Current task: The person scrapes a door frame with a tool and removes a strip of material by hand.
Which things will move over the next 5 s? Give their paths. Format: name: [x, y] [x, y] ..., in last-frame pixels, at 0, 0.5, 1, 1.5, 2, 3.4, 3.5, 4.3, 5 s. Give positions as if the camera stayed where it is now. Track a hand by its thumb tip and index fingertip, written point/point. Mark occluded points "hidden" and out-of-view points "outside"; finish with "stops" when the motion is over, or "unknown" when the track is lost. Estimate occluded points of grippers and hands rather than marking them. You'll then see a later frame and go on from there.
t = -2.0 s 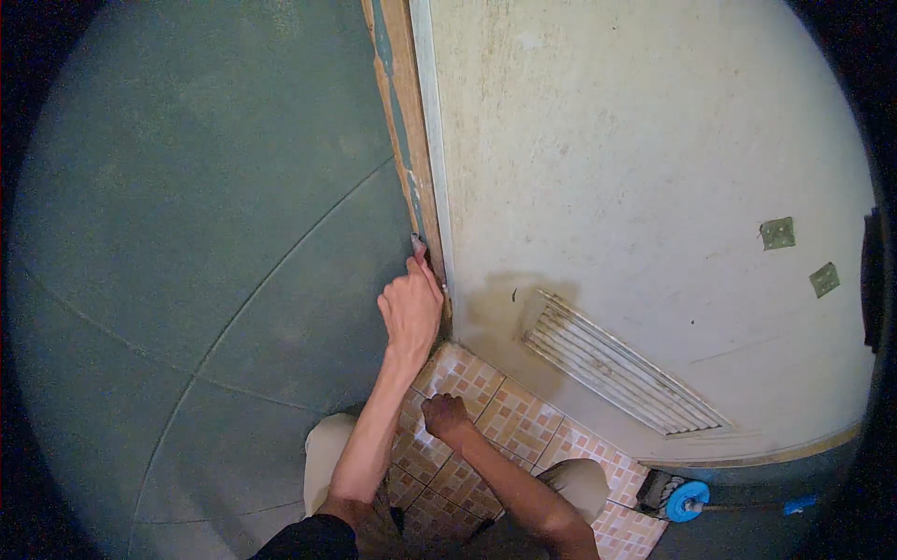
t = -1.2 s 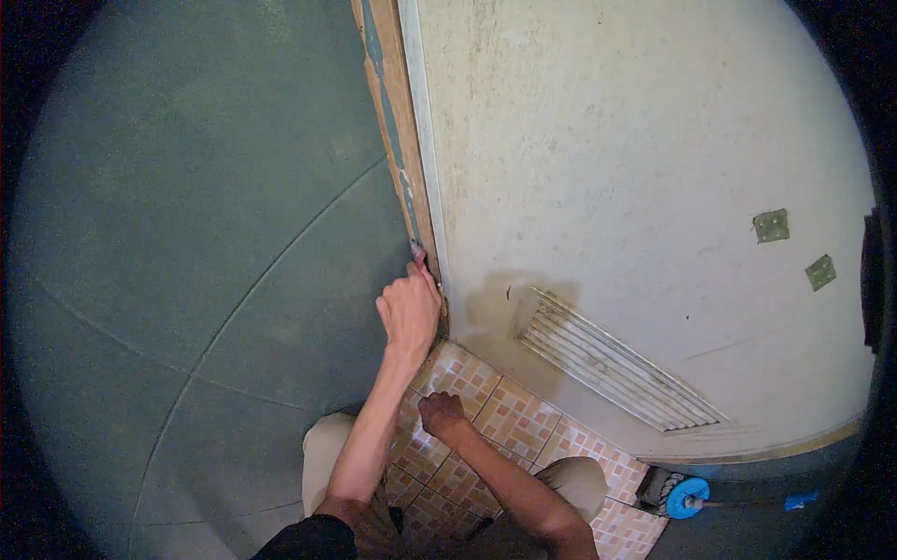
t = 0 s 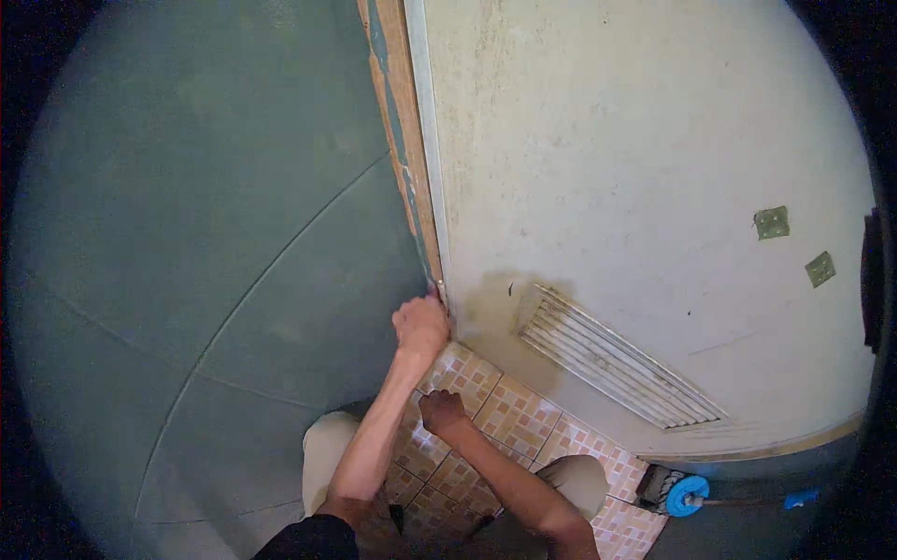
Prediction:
folded reddish-brown sandpaper: [433, 293] [432, 285] [438, 311] [457, 326] [441, 326] [438, 257] [442, 259] [441, 266] [433, 257]
left hand: [439, 305]/[431, 310] [435, 297]/[429, 304] [429, 317]/[420, 331] [449, 323]/[436, 347] [429, 347]/[432, 344] [529, 443]/[522, 437] [533, 447]/[527, 440] [530, 428]/[533, 431] [530, 422]/[526, 423]
right hand: [431, 414]/[431, 408] [430, 413]/[431, 407] [423, 380]/[426, 375] [462, 314]/[432, 315] [456, 314]/[442, 310] [443, 279]/[444, 261] [443, 278]/[444, 259] [439, 287]/[449, 262] [444, 289]/[438, 251]

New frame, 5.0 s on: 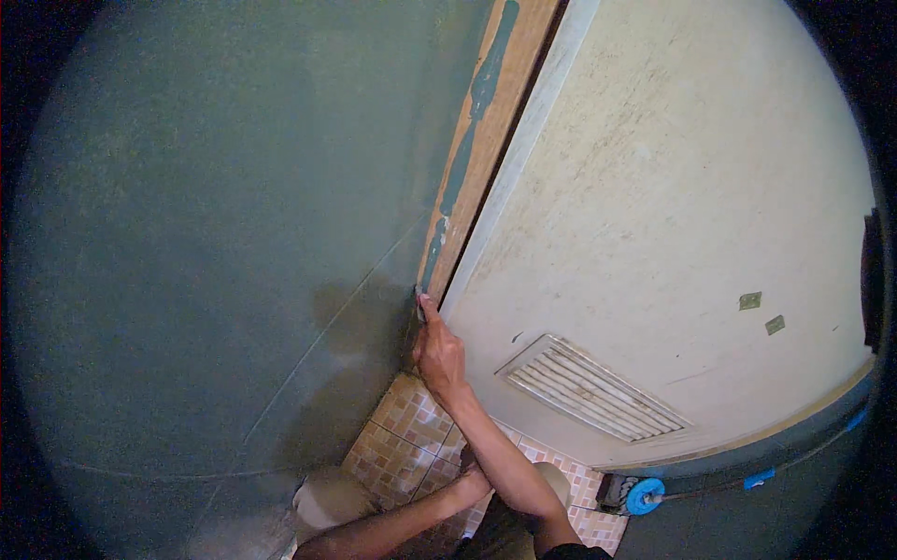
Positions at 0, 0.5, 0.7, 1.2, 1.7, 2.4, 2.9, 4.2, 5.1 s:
folded reddish-brown sandpaper: [421, 300] [420, 309] [421, 302] [415, 317] [418, 305] [415, 313] [419, 296] [420, 301] [418, 303]

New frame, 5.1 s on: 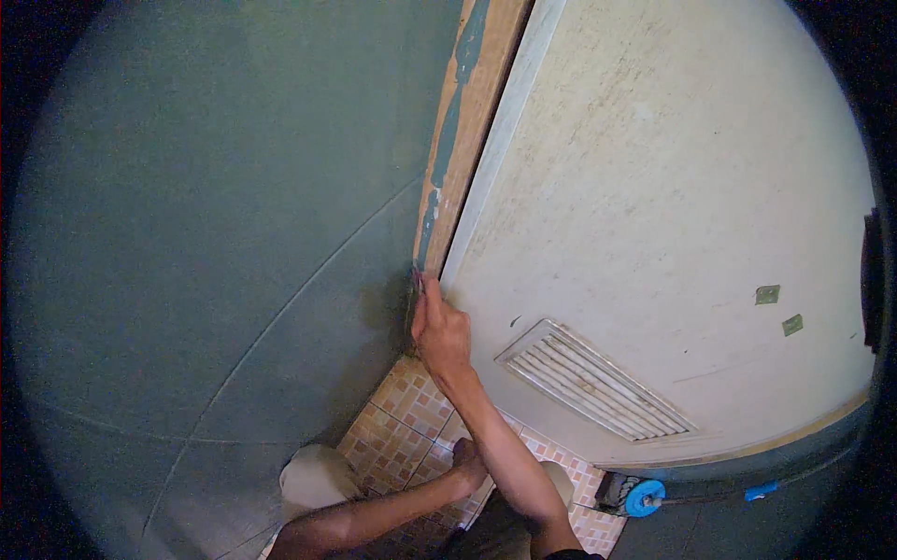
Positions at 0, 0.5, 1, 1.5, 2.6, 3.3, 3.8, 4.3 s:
folded reddish-brown sandpaper: [419, 283] [415, 311] [414, 282] [411, 297] [422, 275] [412, 291] [414, 288] [400, 337]
right hand: [421, 305]/[424, 281] [416, 327]/[421, 313] [417, 300]/[424, 284] [414, 312]/[421, 308] [419, 295]/[429, 284] [417, 315]/[424, 300] [418, 312]/[425, 295] [403, 350]/[412, 344]

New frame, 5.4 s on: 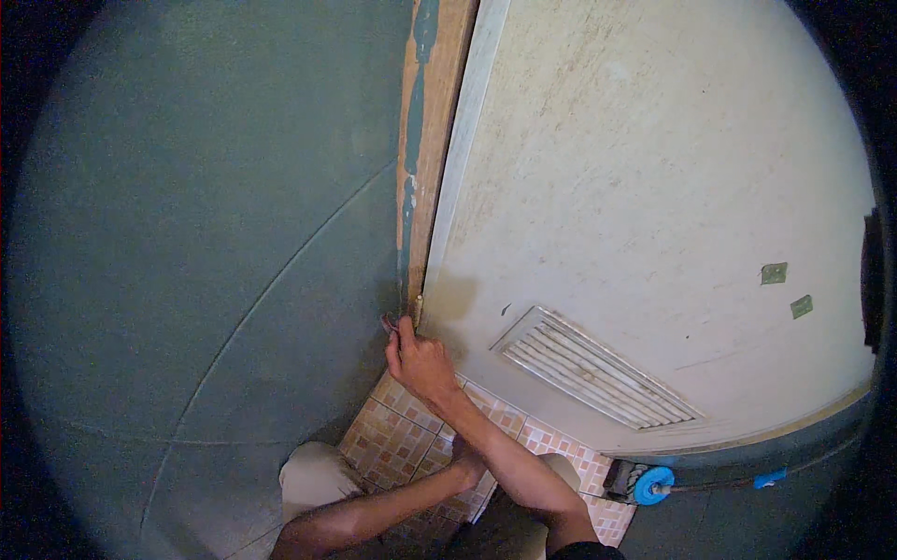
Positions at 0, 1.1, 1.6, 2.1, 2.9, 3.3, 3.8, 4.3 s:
folded reddish-brown sandpaper: [391, 325] [405, 325] [419, 273] [416, 280] [417, 274] [418, 280] stops
left hand: [494, 456]/[496, 450] [506, 450]/[499, 445] [505, 446]/[499, 448] [508, 447]/[506, 450] [504, 442]/[499, 446] [507, 448]/[499, 446] [507, 442]/[501, 445] [509, 449]/[501, 453]
right hand: [400, 341]/[411, 333] [407, 339]/[415, 331] [424, 297]/[428, 269] [425, 303]/[427, 293] [422, 298]/[427, 279] [425, 310]/[430, 291] [420, 312]/[428, 275] [426, 311]/[424, 269]

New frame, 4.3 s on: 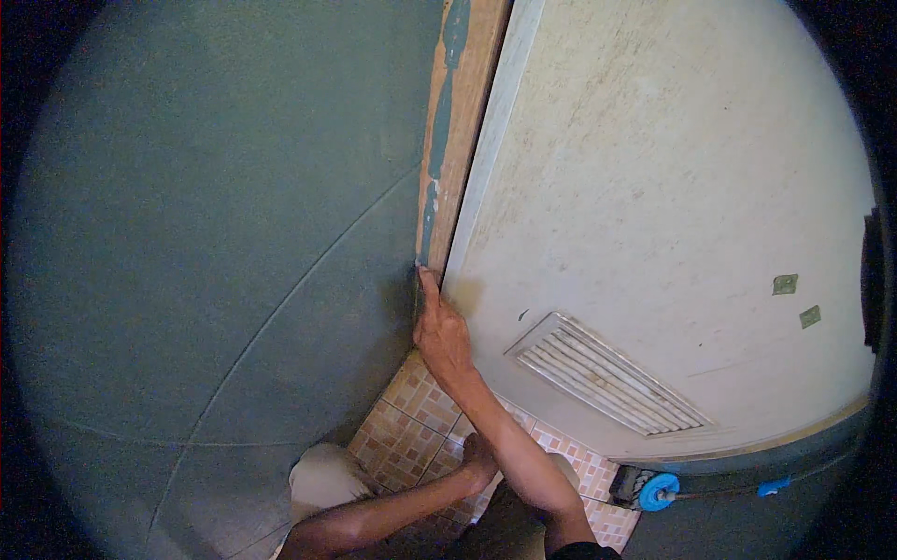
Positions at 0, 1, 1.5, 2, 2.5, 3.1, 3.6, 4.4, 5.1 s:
folded reddish-brown sandpaper: [421, 279] [425, 288] [432, 268] [424, 291] [425, 272] [430, 271] [425, 297] [425, 287] [432, 288]
right hand: [435, 312]/[434, 271] [435, 317]/[434, 278] [436, 300]/[439, 257] [432, 324]/[430, 284] [434, 305]/[431, 266] [436, 300]/[437, 264] [430, 331]/[430, 295] [432, 318]/[429, 281] [433, 316]/[431, 283]

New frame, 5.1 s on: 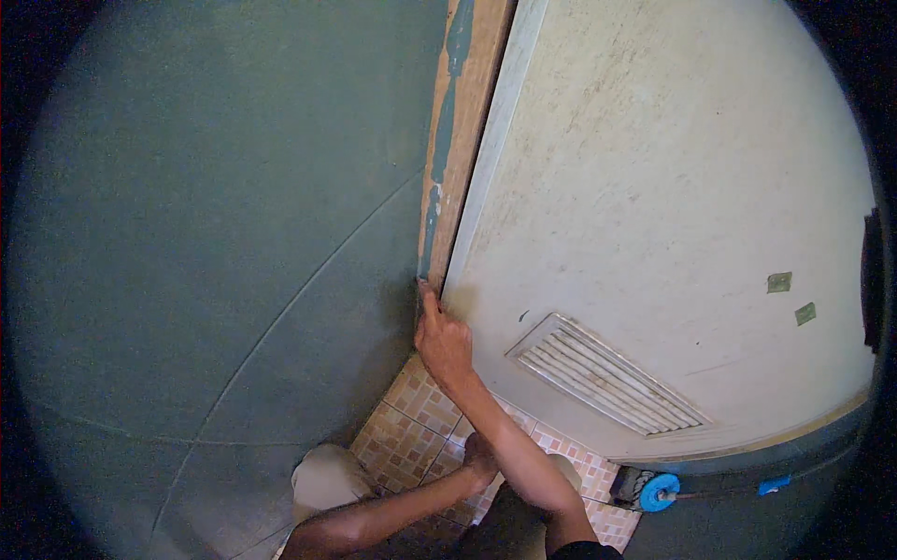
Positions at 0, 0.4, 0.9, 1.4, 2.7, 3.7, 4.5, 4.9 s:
folded reddish-brown sandpaper: [422, 288] [410, 292] [416, 267] [418, 289] [413, 297] [409, 298] [416, 298] [415, 288]
right hand: [424, 317]/[421, 283] [420, 312]/[420, 281] [428, 296]/[423, 262] [422, 313]/[421, 287] [416, 317]/[418, 291] [411, 321]/[412, 300] [418, 318]/[417, 295] [421, 311]/[419, 282]

